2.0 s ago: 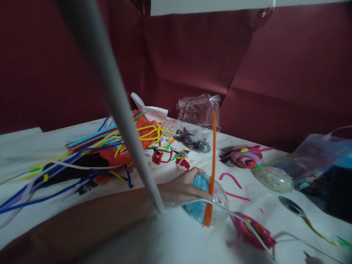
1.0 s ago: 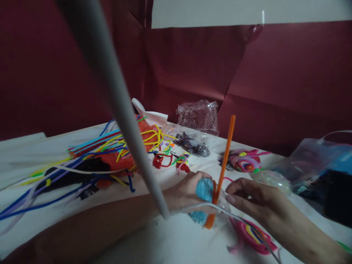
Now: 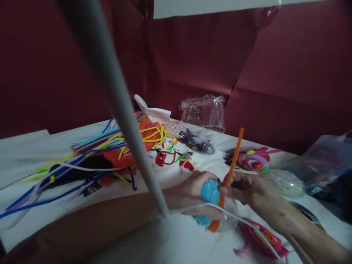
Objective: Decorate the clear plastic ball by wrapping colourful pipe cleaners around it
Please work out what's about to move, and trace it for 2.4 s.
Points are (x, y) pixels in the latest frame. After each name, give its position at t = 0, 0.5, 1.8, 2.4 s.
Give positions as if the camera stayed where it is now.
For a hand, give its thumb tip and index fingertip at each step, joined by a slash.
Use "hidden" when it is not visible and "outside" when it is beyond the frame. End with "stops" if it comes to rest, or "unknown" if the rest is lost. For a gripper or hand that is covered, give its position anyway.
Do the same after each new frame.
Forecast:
left hand: (219, 214)/(219, 184) (224, 213)/(217, 184) (225, 217)/(218, 184) (226, 211)/(217, 186)

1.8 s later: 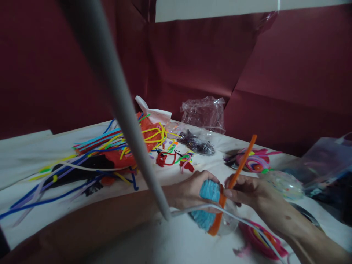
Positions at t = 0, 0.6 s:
right hand: (222, 190)/(226, 197) (214, 194)/(222, 195)

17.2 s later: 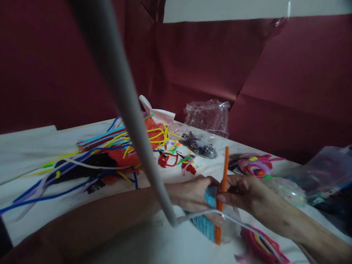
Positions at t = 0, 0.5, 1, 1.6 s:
orange pipe cleaner: (222, 195) (220, 197) (218, 201) (220, 206)
left hand: (228, 234)/(224, 193) (227, 235)/(224, 195) (224, 212)/(221, 193) (230, 231)/(225, 194)
right hand: (212, 196)/(220, 203) (211, 198)/(219, 200) (206, 201)/(220, 206) (211, 203)/(219, 205)

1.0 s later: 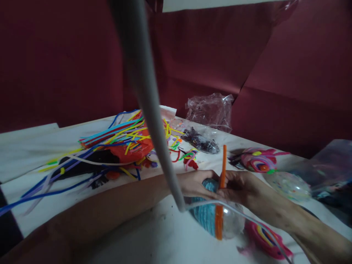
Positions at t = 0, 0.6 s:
left hand: (227, 205)/(224, 188) (233, 224)/(228, 188)

